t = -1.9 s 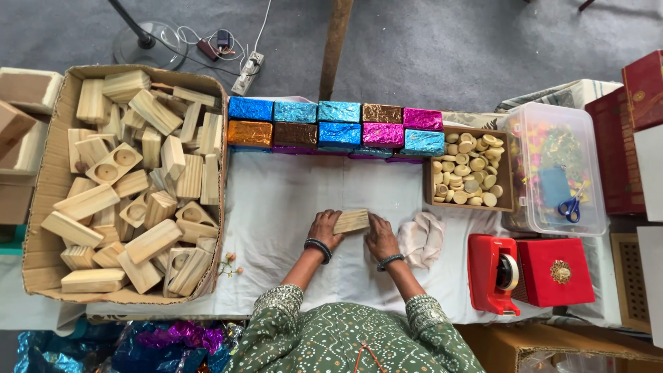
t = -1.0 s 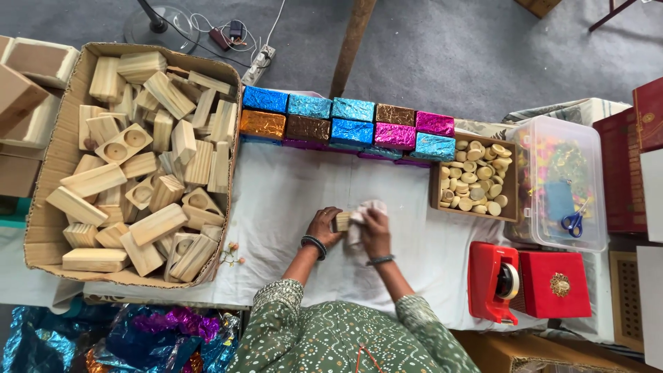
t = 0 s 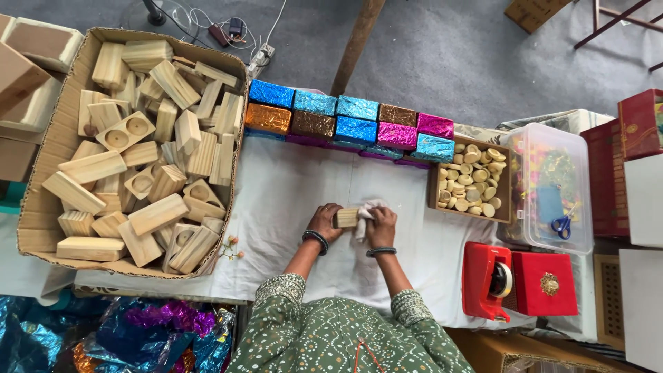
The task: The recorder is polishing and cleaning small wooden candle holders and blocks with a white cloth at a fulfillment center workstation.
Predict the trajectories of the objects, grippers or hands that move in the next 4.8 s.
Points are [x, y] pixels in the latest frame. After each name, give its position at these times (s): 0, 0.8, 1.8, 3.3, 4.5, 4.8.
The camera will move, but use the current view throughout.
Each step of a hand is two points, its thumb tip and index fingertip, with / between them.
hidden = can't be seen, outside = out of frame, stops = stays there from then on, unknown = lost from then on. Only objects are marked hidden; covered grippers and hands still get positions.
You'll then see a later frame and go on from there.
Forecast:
wooden candle holder block: [349, 217] [350, 219] [340, 220] [341, 241] [345, 230] [346, 230]
white cloth: [367, 218] [369, 232] [368, 214] [364, 227] [368, 226] [384, 225]
left hand: [343, 228]/[341, 208] [343, 238]/[332, 206] [339, 234]/[329, 218] [342, 251]/[343, 229] [339, 234]/[326, 220] [337, 227]/[327, 215]
right hand: [367, 219]/[367, 209] [377, 224]/[378, 213] [368, 226]/[360, 207] [365, 248]/[356, 235] [373, 234]/[369, 220] [382, 242]/[378, 228]

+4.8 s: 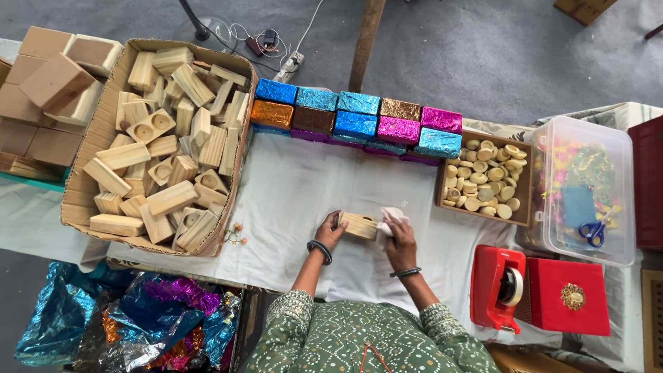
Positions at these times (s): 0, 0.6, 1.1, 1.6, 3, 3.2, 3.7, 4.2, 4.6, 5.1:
wooden candle holder block: [357, 225] [348, 220] [348, 214] [360, 221] [357, 219] [360, 216] [360, 215] [365, 221] [368, 220] [362, 221]
white cloth: [390, 220] [365, 216] [362, 219] [391, 224] [358, 217] [356, 229] [356, 222] [388, 212] [346, 227] [383, 210]
left hand: [347, 221]/[340, 210] [344, 217]/[341, 208] [343, 218]/[333, 208] [365, 232]/[356, 217] [357, 234]/[350, 217] [355, 235]/[349, 217] [355, 234]/[350, 217] [354, 235]/[351, 209] [351, 227]/[349, 214] [350, 233]/[351, 214]
right hand: [388, 237]/[384, 222] [361, 241]/[355, 218] [355, 235]/[361, 212] [385, 237]/[386, 227] [361, 226]/[365, 212] [358, 237]/[357, 222] [363, 232]/[357, 215] [393, 221]/[392, 207] [349, 239]/[342, 226] [386, 223]/[385, 206]

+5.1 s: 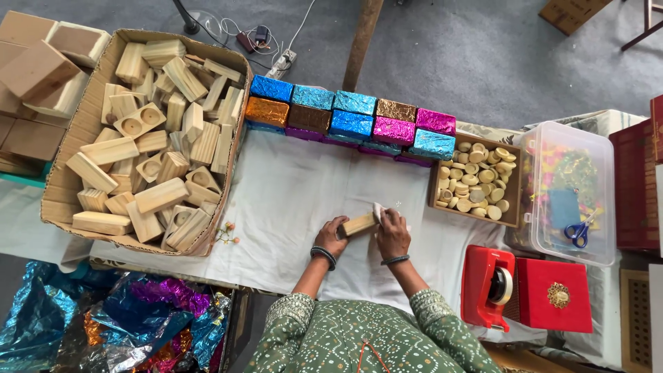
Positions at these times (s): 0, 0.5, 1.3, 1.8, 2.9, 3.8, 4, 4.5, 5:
wooden candle holder block: [357, 225] [355, 218] [347, 215] [352, 211] [347, 222] [354, 219] [362, 222] [373, 225] [364, 233]
white cloth: [378, 213] [384, 235] [356, 221] [359, 218] [363, 209] [370, 212] [379, 231] [363, 230] [382, 214]
left hand: [345, 236]/[346, 217] [357, 227]/[353, 210] [344, 220]/[342, 210] [349, 225]/[342, 212] [347, 239]/[337, 216] [355, 235]/[341, 217] [358, 241]/[347, 219] [353, 241]/[352, 231] [356, 244]/[353, 233]
right hand: [382, 226]/[380, 210] [388, 228]/[391, 224] [347, 236]/[339, 222] [354, 237]/[344, 223] [357, 224]/[353, 210] [372, 217]/[370, 202] [383, 225]/[383, 213] [358, 244]/[357, 226] [380, 221]/[379, 210]

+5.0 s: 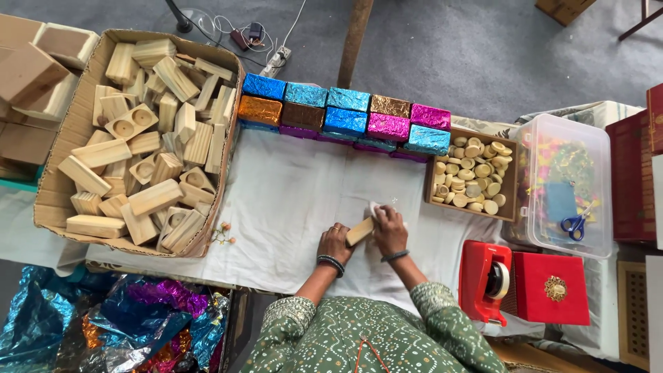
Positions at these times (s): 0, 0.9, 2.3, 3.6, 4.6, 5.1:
wooden candle holder block: [360, 231] [358, 220] [350, 217] stops
white cloth: [378, 211] [373, 227] [370, 214] [358, 237] [365, 209] [364, 202]
left hand: [352, 242]/[350, 231] [359, 237]/[346, 216] [354, 226]/[344, 213] [347, 215]/[345, 209] stops
right hand: [376, 218]/[375, 207] [375, 216]/[377, 207] [367, 228]/[366, 211] [357, 244]/[357, 229] [360, 219]/[360, 205] [365, 208]/[364, 194]

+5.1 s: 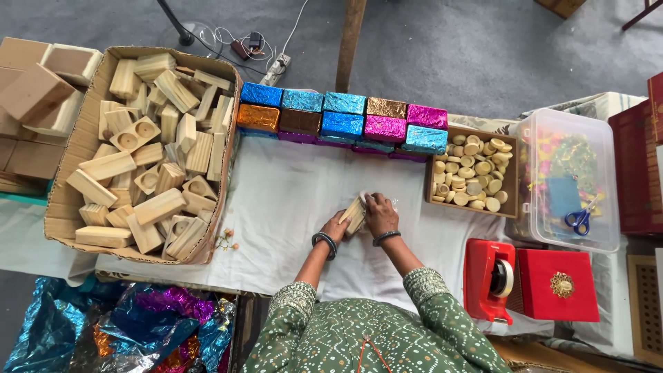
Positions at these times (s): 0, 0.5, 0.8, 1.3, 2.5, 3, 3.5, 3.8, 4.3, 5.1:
wooden candle holder block: [353, 216] [354, 214] [353, 214] [350, 219] [352, 235] [361, 230] [348, 226] hidden hidden [350, 225]
white cloth: [366, 202] [365, 218] [367, 202] [361, 202] [364, 243] [391, 241] [351, 222] [354, 216] [358, 225] [371, 249]
left hand: [350, 216]/[348, 209] [352, 216]/[349, 210] [351, 216]/[349, 210] [352, 217]/[349, 211] [357, 248]/[351, 221] [365, 244]/[362, 219] [345, 226]/[348, 212] [361, 234]/[353, 216] [362, 237]/[357, 216] [362, 235]/[344, 217]
right hand: [367, 208]/[365, 194] [364, 229]/[363, 215] [367, 207]/[366, 198] [359, 213]/[357, 198] [354, 249]/[355, 223] [388, 248]/[390, 226] [351, 217]/[355, 206] [353, 213]/[359, 212] [361, 225]/[366, 215] [371, 255]/[374, 238]

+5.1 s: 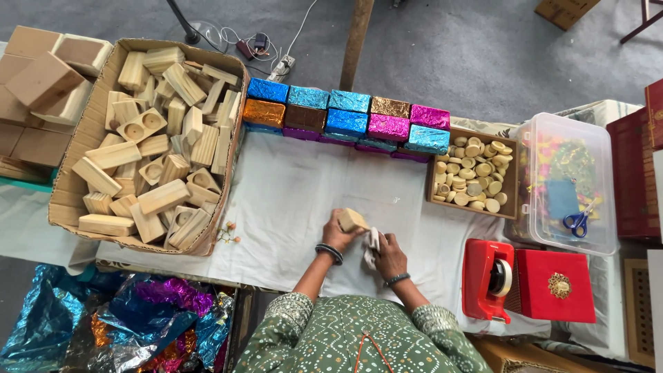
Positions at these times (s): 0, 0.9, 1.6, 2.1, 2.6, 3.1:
wooden candle holder block: [352, 221] [336, 218] [335, 216] [357, 228] [360, 201] [356, 199]
white cloth: [372, 245] [359, 214] [355, 204] [408, 247] stops
left hand: [364, 231]/[346, 212] [334, 228]/[323, 215] [334, 228]/[323, 215] [348, 246]/[350, 222] [344, 213]/[351, 190] [348, 214]/[340, 187]
right hand: [372, 251]/[375, 234] [359, 219]/[363, 204] [357, 209]/[357, 197] [411, 243]/[417, 235] stops

